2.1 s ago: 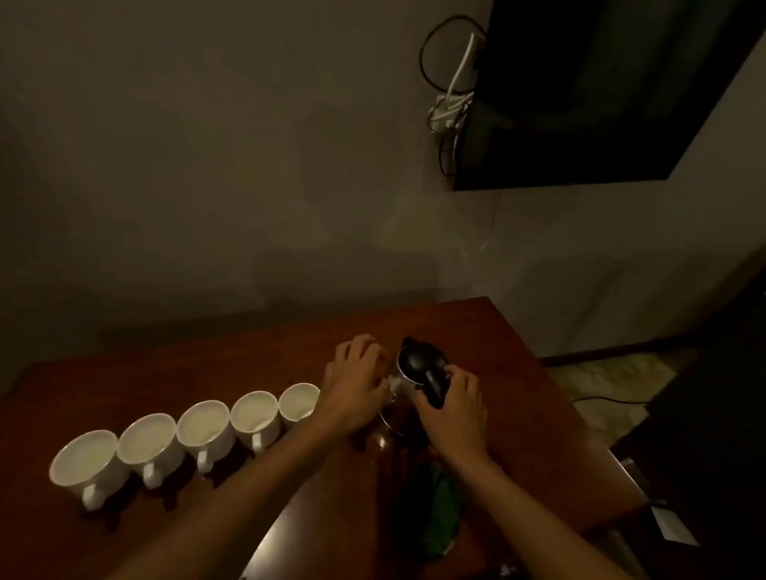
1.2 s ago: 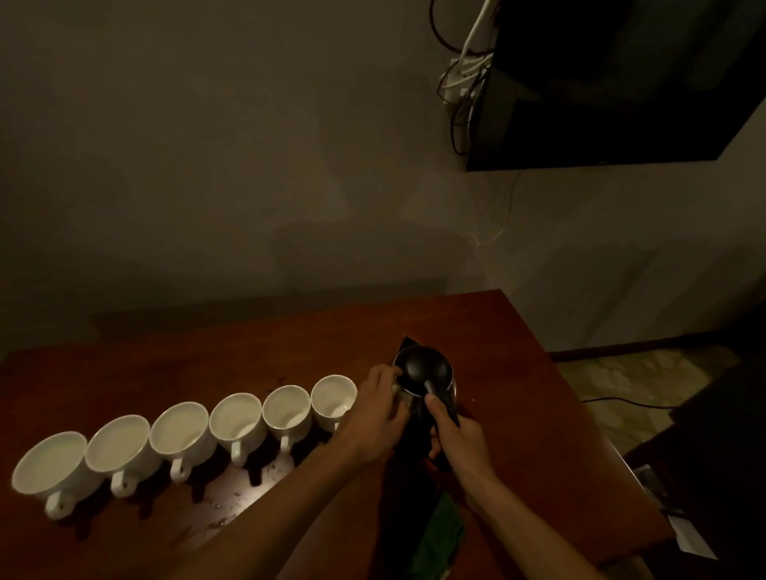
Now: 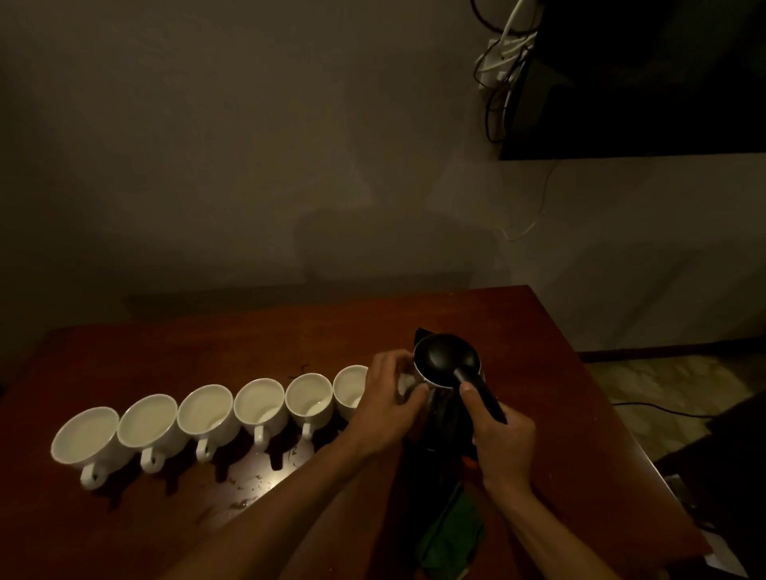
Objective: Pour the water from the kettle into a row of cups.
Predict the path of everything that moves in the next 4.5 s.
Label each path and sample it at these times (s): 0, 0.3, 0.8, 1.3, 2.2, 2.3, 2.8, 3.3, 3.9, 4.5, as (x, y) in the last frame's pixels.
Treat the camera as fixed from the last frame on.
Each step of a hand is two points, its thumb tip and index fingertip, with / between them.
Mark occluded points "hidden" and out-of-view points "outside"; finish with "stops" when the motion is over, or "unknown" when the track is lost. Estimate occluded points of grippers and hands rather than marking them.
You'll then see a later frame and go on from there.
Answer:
stainless steel kettle with black lid and handle: (444, 393) (436, 407) (419, 422) (423, 420) (419, 416) (418, 416) (419, 418) (420, 417) (420, 416) (422, 422)
left hand: (428, 383)/(417, 356) (424, 402)/(397, 365) (426, 428)/(387, 384) (429, 417)/(395, 388) (407, 408)/(383, 390) (409, 407)/(383, 391) (407, 408)/(389, 400) (406, 407)/(394, 400) (408, 402)/(400, 399) (402, 404)/(399, 406)
right hand: (462, 389)/(471, 430) (463, 396)/(476, 437) (442, 405)/(463, 439) (434, 397)/(454, 425) (417, 385)/(439, 413) (415, 384)/(438, 414) (408, 379)/(434, 406) (405, 373)/(435, 402) (404, 366)/(438, 400) (399, 368)/(437, 400)

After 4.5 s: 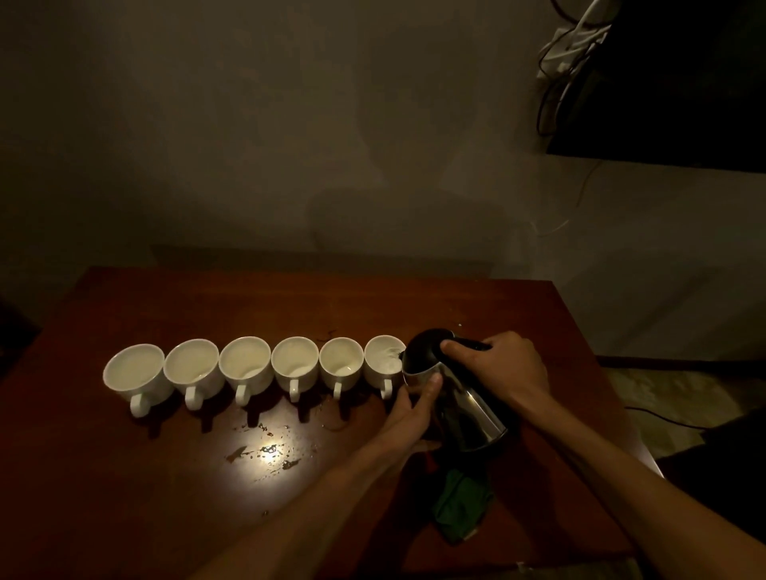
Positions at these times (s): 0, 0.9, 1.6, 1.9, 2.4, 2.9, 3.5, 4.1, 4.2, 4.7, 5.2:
stainless steel kettle with black lid and handle: (456, 392) (455, 391) (454, 390) (444, 398) (386, 424) (356, 428) (357, 425) (357, 417) stops
left hand: (440, 373)/(428, 377) (442, 374)/(425, 376) (455, 378)/(430, 364) (447, 388)/(424, 363) (379, 409)/(375, 381) (343, 405)/(353, 392) (344, 393)/(353, 394) (342, 386)/(356, 393) (344, 386)/(356, 394) (339, 378)/(359, 395) (330, 362)/(361, 380)
right hand: (443, 339)/(474, 373) (449, 344)/(472, 373) (471, 355)/(492, 393) (464, 359)/(484, 399) (411, 386)/(421, 430) (369, 385)/(376, 426) (367, 367)/(379, 409) (360, 355)/(377, 397) (360, 352)/(377, 395) (355, 348)/(374, 390) (347, 350)/(366, 393)

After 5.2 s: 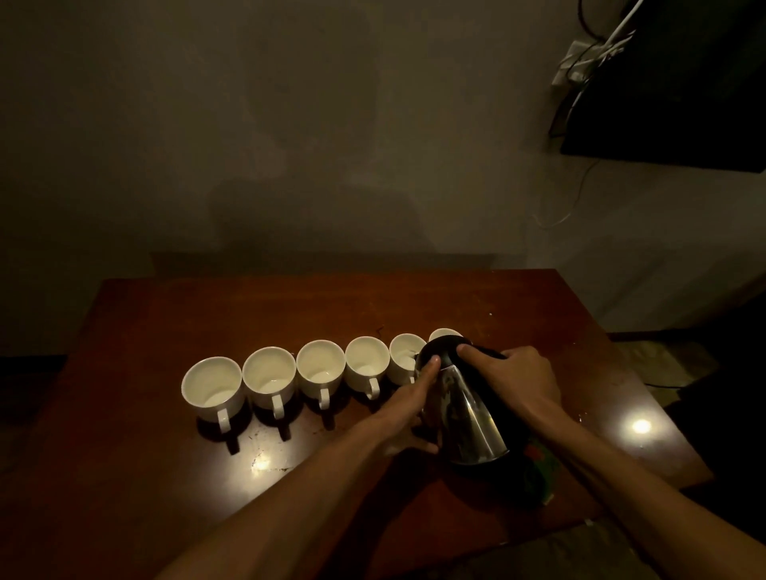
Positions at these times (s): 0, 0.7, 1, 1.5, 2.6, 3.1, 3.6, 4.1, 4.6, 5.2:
stainless steel kettle with black lid and handle: (468, 403) (467, 402) (469, 400) (468, 399) (455, 408) (436, 414) (419, 414) stops
left hand: (444, 357)/(446, 372) (449, 357)/(428, 362) (448, 357)/(430, 362) (450, 353)/(430, 362) (445, 365)/(424, 358) (430, 372)/(408, 354) (411, 370)/(392, 357) (402, 370)/(392, 365) (396, 366)/(391, 371) (396, 363)/(394, 372)
right hand: (460, 344)/(483, 381) (459, 346)/(480, 380) (459, 342)/(481, 378) (459, 339)/(480, 374) (462, 356)/(474, 391) (451, 363)/(461, 400) (431, 359)/(444, 398) (422, 343)/(445, 389) (407, 335)/(434, 380) (404, 336)/(432, 376)

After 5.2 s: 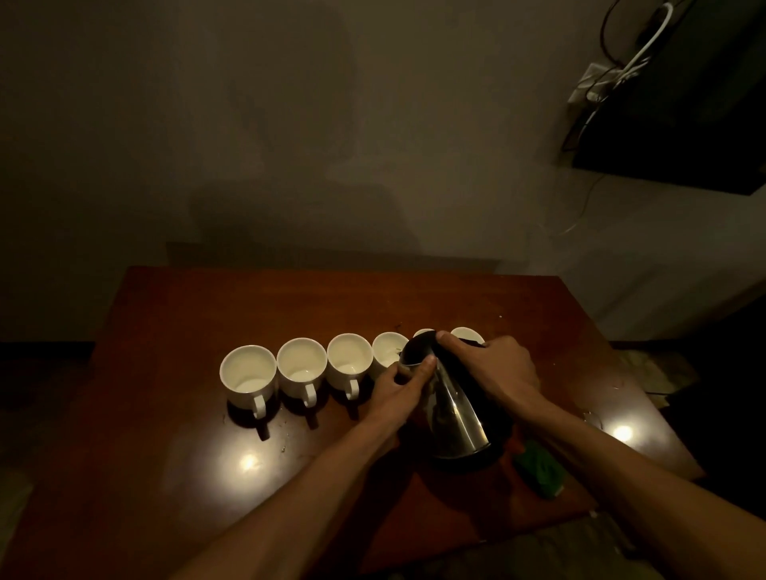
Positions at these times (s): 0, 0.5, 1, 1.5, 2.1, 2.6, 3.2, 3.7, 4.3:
stainless steel kettle with black lid and handle: (451, 399) (449, 399) (450, 396) (451, 398) (453, 400) (455, 400) (456, 402) (452, 405) (436, 415)
left hand: (435, 355)/(424, 365) (431, 356)/(424, 366) (429, 353)/(420, 362) (430, 354)/(424, 367) (431, 353)/(423, 366) (432, 350)/(423, 365) (433, 352)/(423, 366) (441, 361)/(423, 365) (429, 369)/(404, 361)
right hand: (443, 330)/(466, 369) (441, 333)/(464, 371) (436, 329)/(462, 365) (438, 328)/(465, 363) (437, 329)/(463, 361) (434, 328)/(466, 359) (436, 326)/(466, 359) (458, 337)/(475, 379) (451, 344)/(468, 391)

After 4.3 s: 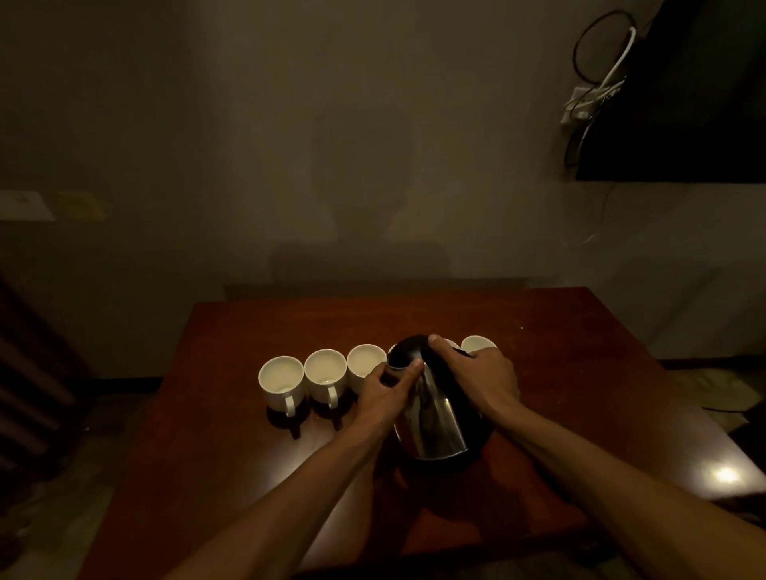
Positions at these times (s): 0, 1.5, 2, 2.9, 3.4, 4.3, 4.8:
stainless steel kettle with black lid and handle: (431, 401) (405, 386) (404, 384) (412, 382) (413, 391) (407, 393) (407, 388)
left hand: (420, 359)/(406, 358) (376, 346)/(381, 364) (376, 347)/(380, 363) (380, 346)/(383, 360) (383, 351)/(387, 367) (376, 354)/(384, 370) (375, 347)/(385, 364)
right hand: (436, 334)/(457, 378) (378, 318)/(411, 347) (374, 315)/(406, 341) (378, 314)/(410, 340) (381, 317)/(412, 345) (371, 322)/(401, 346) (370, 317)/(401, 341)

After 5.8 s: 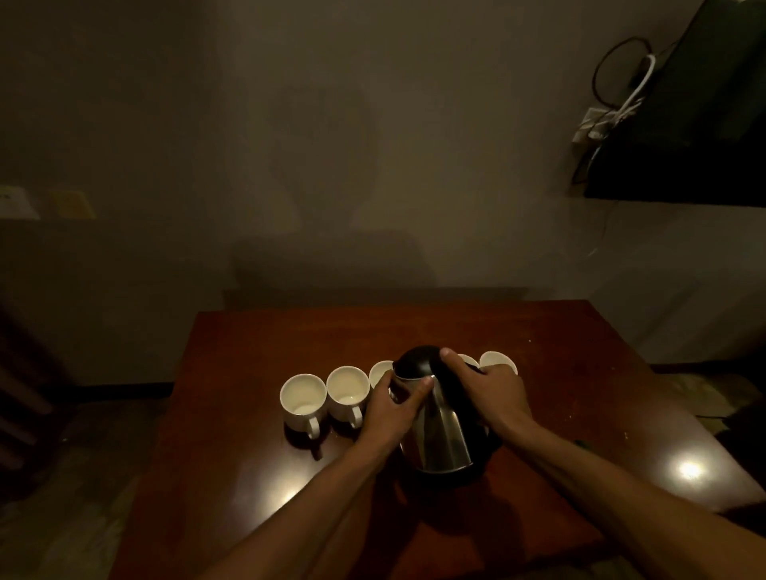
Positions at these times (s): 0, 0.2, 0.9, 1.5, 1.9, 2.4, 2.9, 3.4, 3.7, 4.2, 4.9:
stainless steel kettle with black lid and handle: (436, 413) (431, 418) (355, 464) (361, 465) (360, 450) (362, 438) (360, 433) (370, 427) (372, 419) (378, 417) (380, 415)
left hand: (433, 377)/(412, 364) (429, 384)/(408, 363) (361, 435)/(357, 400) (356, 430)/(359, 400) (357, 414)/(357, 392) (349, 400)/(355, 386) (344, 390)/(353, 392) (348, 389)/(360, 396) (347, 383)/(360, 390) (349, 382)/(365, 391) (350, 382)/(367, 391)
right hand: (447, 351)/(468, 392) (446, 360)/(461, 401) (387, 421)/(385, 469) (381, 407)/(387, 457) (374, 392)/(382, 438) (364, 372)/(385, 418) (347, 355)/(374, 401) (337, 343)/(368, 382) (335, 337)/(370, 375) (333, 336)/(369, 369) (330, 334)/(368, 363)

